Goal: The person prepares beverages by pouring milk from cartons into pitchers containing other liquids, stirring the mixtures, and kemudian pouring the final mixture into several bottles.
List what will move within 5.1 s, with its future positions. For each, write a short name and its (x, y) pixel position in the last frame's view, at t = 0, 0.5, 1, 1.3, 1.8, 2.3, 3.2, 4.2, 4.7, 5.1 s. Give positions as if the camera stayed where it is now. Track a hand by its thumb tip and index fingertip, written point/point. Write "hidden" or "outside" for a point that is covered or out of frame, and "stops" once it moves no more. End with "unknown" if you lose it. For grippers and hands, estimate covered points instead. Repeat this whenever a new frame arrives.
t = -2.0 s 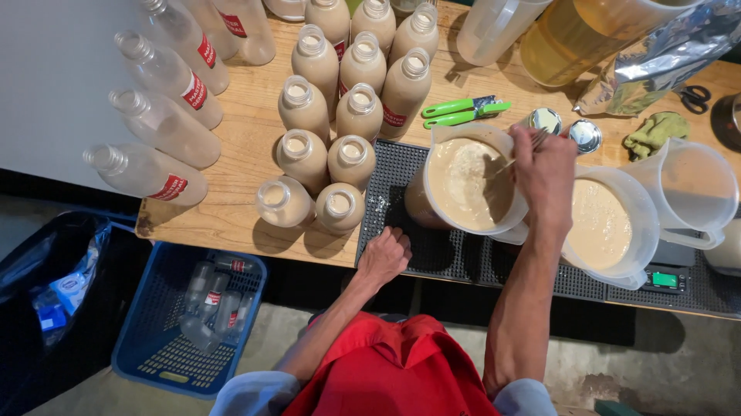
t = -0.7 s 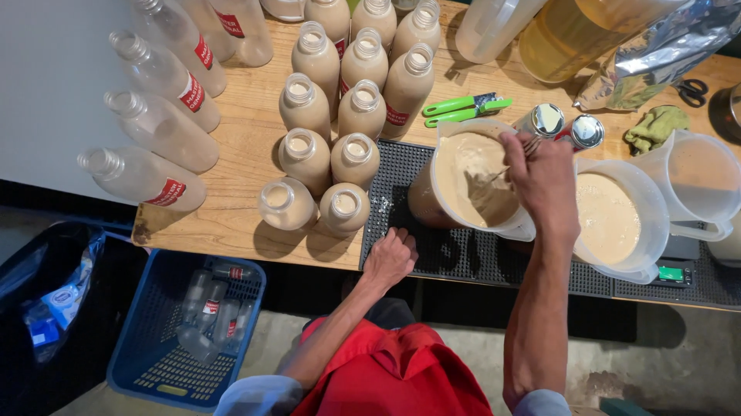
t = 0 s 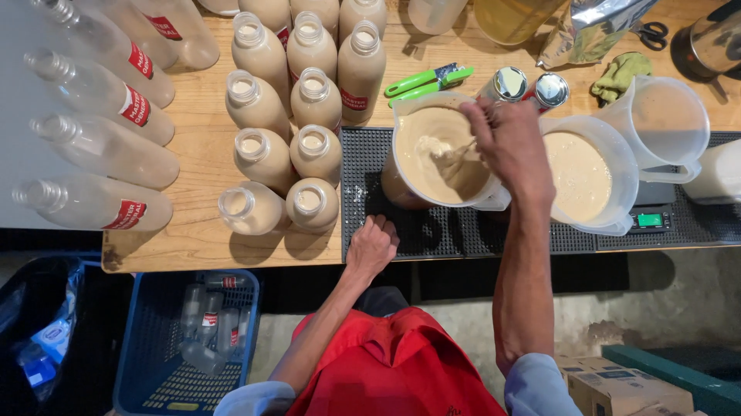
long twisted metal bar spoon: (472, 141) (437, 144) (585, 207) (613, 223) (633, 245) (718, 236) outside outside hidden hidden
left hand: (391, 234)/(387, 235) (393, 234)/(387, 235) (389, 235)/(384, 233) (388, 235)/(383, 233) (388, 234)/(383, 235) (387, 234)/(382, 234) (390, 227)/(384, 232) (390, 225)/(384, 234) (394, 221)/(388, 229) (390, 214)/(385, 215)
right hand: (463, 106)/(471, 138) (418, 129)/(433, 159) (671, 183)/(608, 208) (729, 225)/(663, 242) outside/(706, 273) outside outside outside unknown

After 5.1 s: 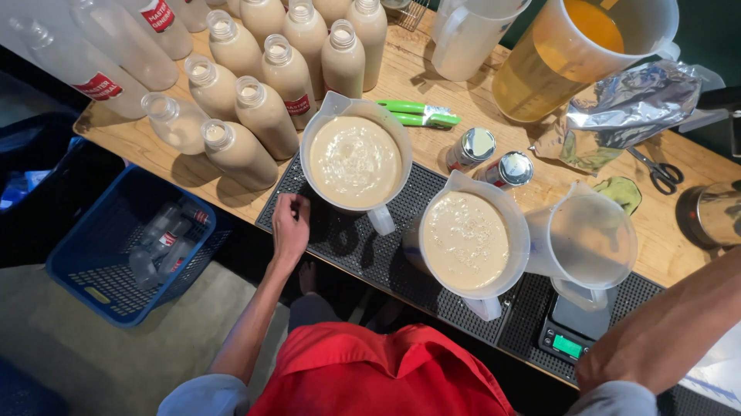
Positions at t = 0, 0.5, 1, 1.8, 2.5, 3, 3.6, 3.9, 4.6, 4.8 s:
clear plastic pitcher of milk tea: (355, 159) (353, 165) (366, 171) (350, 192) (373, 287) (347, 287) (360, 328) (364, 337) (374, 345) (381, 349)
plastic bottle with milk tea: (176, 122) (176, 122) (176, 122) (176, 122) (176, 122) (146, 146) (256, 240) (300, 204) (311, 193) (311, 193)
left hand: (308, 201)/(304, 201) (303, 138)/(332, 143) (293, 151)/(317, 137) (276, 158)/(308, 137) (155, 169)/(107, 121) (177, 165)/(134, 121) (265, 273)/(259, 209) (310, 227)/(314, 188) (321, 207)/(327, 182) (320, 209)/(328, 183)

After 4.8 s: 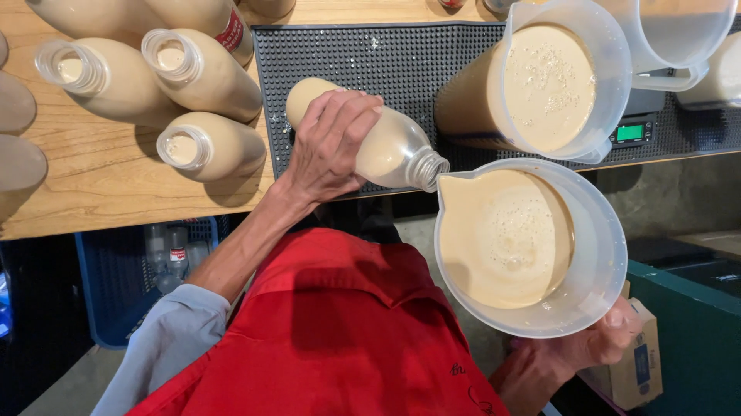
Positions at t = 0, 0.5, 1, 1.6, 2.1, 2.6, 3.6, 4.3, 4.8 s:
plastic bottle with milk tea: (362, 134) (360, 131) (364, 137) (357, 139) (359, 142) (361, 145) stops
left hand: (382, 146)/(380, 111) (380, 139)/(380, 110) (390, 152)/(379, 114) (383, 152)/(373, 116) (385, 158)/(373, 120) (390, 163)/(373, 123) (380, 155)/(372, 126) stops
right hand: (609, 307)/(595, 283) (621, 291)/(585, 301) (619, 289)/(593, 315) (625, 286)/(584, 307) (621, 287)/(588, 314) (617, 281)/(594, 319) (618, 286)/(595, 306) (622, 283)/(601, 318) (612, 282)/(601, 322)

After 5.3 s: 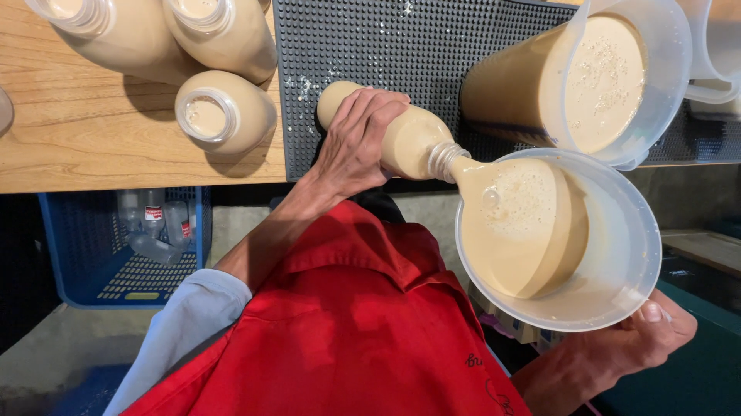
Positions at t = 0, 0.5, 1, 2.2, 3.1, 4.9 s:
clear plastic pitcher of milk tea: (556, 238) (550, 236) (546, 238) (504, 197) (450, 99) (450, 120)
plastic bottle with milk tea: (389, 132) (386, 132) (383, 132) (371, 147) (156, 193) (139, 144)
left hand: (423, 151)/(404, 107) (427, 163)/(399, 105) (426, 164)/(395, 107) (404, 173)/(349, 114) (221, 192)/(102, 176) unknown
right hand: (649, 299)/(633, 329) (643, 298)/(610, 327) (642, 302)/(595, 321) (584, 258)/(560, 223) (535, 148)/(528, 96) (517, 162)/(509, 182)

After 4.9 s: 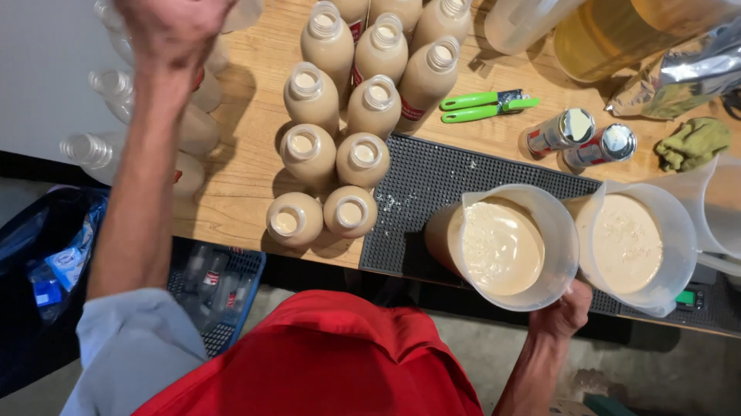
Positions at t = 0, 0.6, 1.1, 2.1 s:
clear plastic pitcher of milk tea: (507, 245) (549, 311) (567, 387) (581, 380)
empty clear plastic bottle: hidden (430, 306) (472, 253) (461, 248)
right hand: (565, 287)/(557, 304) (615, 389)/(588, 376) outside outside

